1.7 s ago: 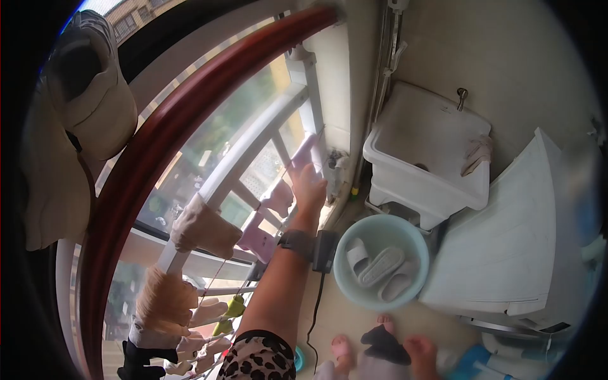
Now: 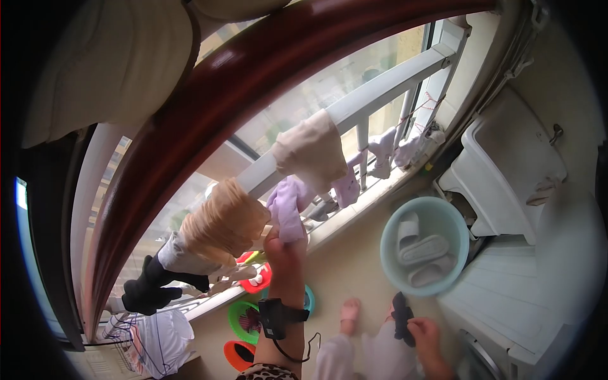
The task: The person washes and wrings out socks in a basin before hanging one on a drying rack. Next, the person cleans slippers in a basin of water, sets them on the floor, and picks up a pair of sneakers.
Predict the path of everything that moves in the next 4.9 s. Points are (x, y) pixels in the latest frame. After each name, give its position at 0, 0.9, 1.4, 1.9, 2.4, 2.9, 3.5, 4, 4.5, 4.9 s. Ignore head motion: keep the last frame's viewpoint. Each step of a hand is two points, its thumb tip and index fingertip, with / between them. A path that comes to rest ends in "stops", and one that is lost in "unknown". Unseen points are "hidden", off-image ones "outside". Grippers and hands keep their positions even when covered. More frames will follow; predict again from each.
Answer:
pale lavender sock: (409, 152) (409, 152) (410, 149) (425, 153) (363, 268) (306, 239) (404, 117) (359, 123) stops
black sock: (403, 318) (406, 320) (426, 315) (424, 323) (421, 312) (394, 326) (411, 327) (433, 300) (447, 139) (417, 123)
left hand: (276, 219)/(276, 204) (349, 252)/(349, 247) (419, 159)/(403, 154) (428, 159)/(424, 163) (353, 276)/(353, 277) (302, 263)/(303, 257) (418, 144)/(407, 145) (366, 129)/(347, 115) (368, 215)/(355, 185) (326, 300)/(319, 287)
right hand: (410, 325)/(410, 323) (418, 324)/(417, 321) (443, 322)/(443, 318) (444, 321)/(442, 318) (432, 320)/(433, 317) (411, 328)/(411, 325) (423, 331)/(423, 328) (463, 290)/(461, 287) (483, 108)/(480, 108) (435, 68)/(431, 66)

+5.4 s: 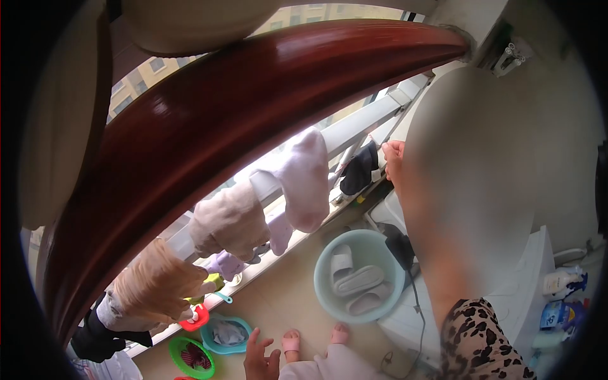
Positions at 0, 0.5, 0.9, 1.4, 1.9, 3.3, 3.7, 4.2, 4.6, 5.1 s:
blue-grey ribbed slipper: (342, 263) (342, 263) (342, 263) (342, 263) (343, 259) (366, 257) (366, 257) (366, 257) (357, 256) (354, 255)
taupe ribbed slipper: (368, 300) (368, 300) (368, 300) (368, 300) (372, 287) (381, 274) stops
taupe ribbed slipper: (345, 225) (345, 225) (345, 225) (345, 225) (345, 225) (345, 225) (354, 224) (360, 272) stops
left hand: (277, 351)/(270, 341) (289, 352)/(285, 344) (322, 336)/(315, 315) (353, 285)/(353, 259) (348, 281)/(342, 275) (330, 232)/(329, 229) (351, 229)/(352, 223) (347, 281)/(345, 263) (355, 281)/(348, 265) (351, 272)/(348, 268)
right hand: (381, 147)/(383, 146) (387, 180)/(385, 175) (380, 318)/(389, 307) (366, 291)/(385, 288) (357, 285)/(371, 282) (351, 275)/(353, 273) (353, 278)/(355, 272) (370, 287)/(379, 284) (367, 290)/(369, 288) (378, 278)/(374, 279)

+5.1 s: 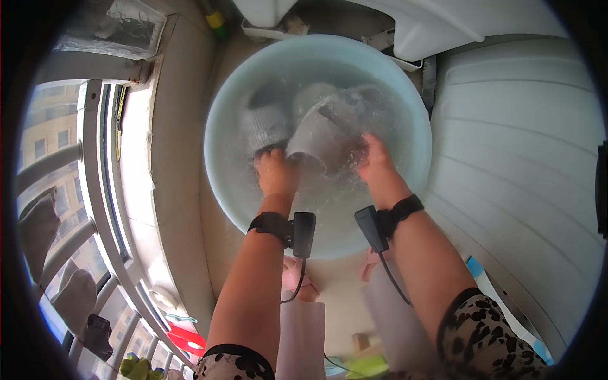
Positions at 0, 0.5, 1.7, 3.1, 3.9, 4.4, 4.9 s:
blue-grey ribbed slipper: (266, 128) (264, 134) (259, 159) (270, 174) (262, 159) (264, 146) (266, 138)
blue-grey ribbed slipper: (313, 100) (313, 100) (313, 100) (343, 109) (334, 170) (300, 149) (300, 136)
taupe ribbed slipper: (369, 114) (411, 91) (355, 124) (468, 131) (450, 125) (397, 133) (379, 131)
taupe ribbed slipper: (321, 141) (309, 166) (300, 140) (417, 155) (405, 156) (343, 149) (341, 146)
left hand: (293, 161)/(284, 156) (302, 194)/(292, 192) (274, 143)/(279, 150) (375, 165)/(328, 140) (332, 187)/(288, 168) (286, 158)/(278, 160) (292, 163)/(285, 162)
right hand: (362, 132)/(358, 136) (442, 119)/(419, 118) (328, 136)/(339, 147) (444, 169)/(446, 160) (430, 173)/(428, 155) (368, 150)/(374, 157) (360, 145)/(359, 148)

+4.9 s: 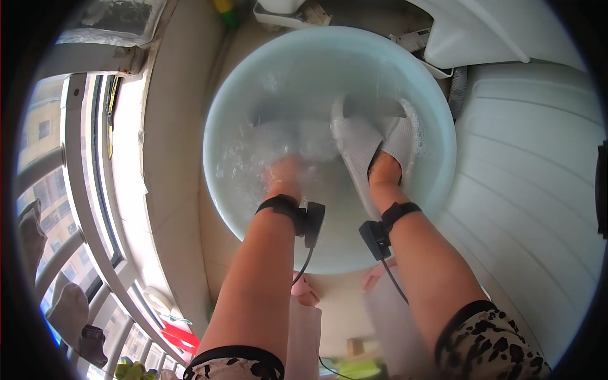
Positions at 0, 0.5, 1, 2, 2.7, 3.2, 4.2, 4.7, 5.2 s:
blue-grey ribbed slipper: (274, 138) (272, 146) (217, 111) hidden hidden hidden hidden outside outside
blue-grey ribbed slipper: (313, 142) (310, 140) (309, 122) hidden hidden hidden hidden outside outside
taupe ribbed slipper: (399, 141) (403, 131) (453, 90) hidden hidden hidden outside outside outside
taupe ribbed slipper: (356, 152) (351, 152) (402, 159) hidden hidden hidden outside outside outside
left hand: (302, 168)/(293, 166) (301, 169)/(294, 172) (255, 162)/(256, 160) unknown
right hand: (378, 154)/(375, 156) (384, 154)/(389, 159) (430, 165)/(423, 136) unknown

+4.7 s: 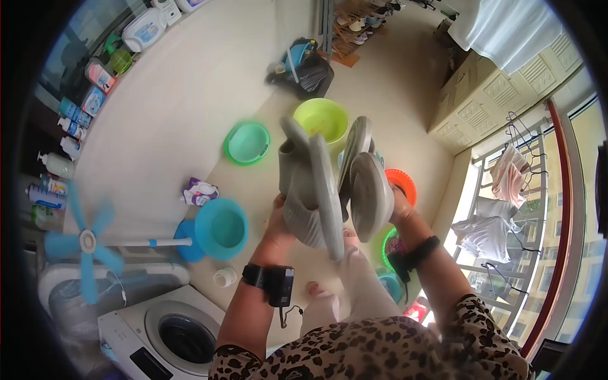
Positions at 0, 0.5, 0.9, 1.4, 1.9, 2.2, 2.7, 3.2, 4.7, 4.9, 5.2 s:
blue-grey ribbed slipper: (293, 152) (260, 30) hidden hidden hidden hidden hidden outside outside outside outside
blue-grey ribbed slipper: (315, 198) (288, 65) hidden hidden hidden hidden hidden (297, 4) outside outside outside
taupe ribbed slipper: (355, 147) (351, 30) (380, 24) (378, 15) (380, 18) (362, 17) (354, 21) (410, 12) (452, 4) outside (457, 7)
taupe ribbed slipper: (371, 195) (361, 56) (381, 53) (379, 37) (378, 35) (359, 33) (351, 37) (400, 23) (445, 5) outside (452, 8)
left hand: (301, 197)/(302, 183) (268, 63)/(270, 62) unknown
right hand: (375, 182)/(362, 178) (365, 52)/(356, 48) (387, 44)/(381, 43) (386, 32)/(383, 29) (387, 28)/(380, 28) (370, 27)/(362, 27) (362, 30)/(356, 31) (407, 19)/(407, 18) (451, 5)/(451, 6) outside (458, 9)/(458, 9)

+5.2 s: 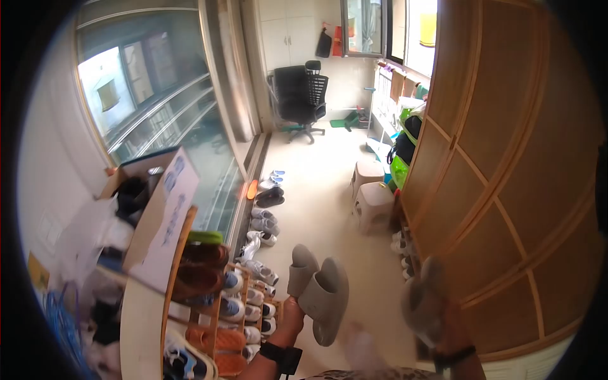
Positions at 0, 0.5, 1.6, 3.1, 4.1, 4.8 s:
blue-grey ribbed slipper: (302, 271) (258, 209) (262, 131) (323, 124) (341, 139) (341, 139)
blue-grey ribbed slipper: (326, 299) (281, 224) (272, 140) (332, 125) (343, 143) (342, 144)
taupe ribbed slipper: (429, 280) (370, 183) (335, 134) (345, 140) (352, 153) (352, 153)
taupe ribbed slipper: (422, 312) (364, 210) (330, 142) (350, 143) (355, 155) (355, 156)
left hand: (308, 297)/(311, 292) (271, 206)/(271, 205) (267, 126)/(268, 128) (332, 115)/(330, 117) (338, 137)/(340, 137) (314, 118)/(314, 119)
right hand: (439, 300)/(437, 295) (373, 184)/(374, 181) (333, 120)/(333, 121) (345, 126)/(346, 128) (348, 142)/(350, 143) (346, 128)/(348, 130)

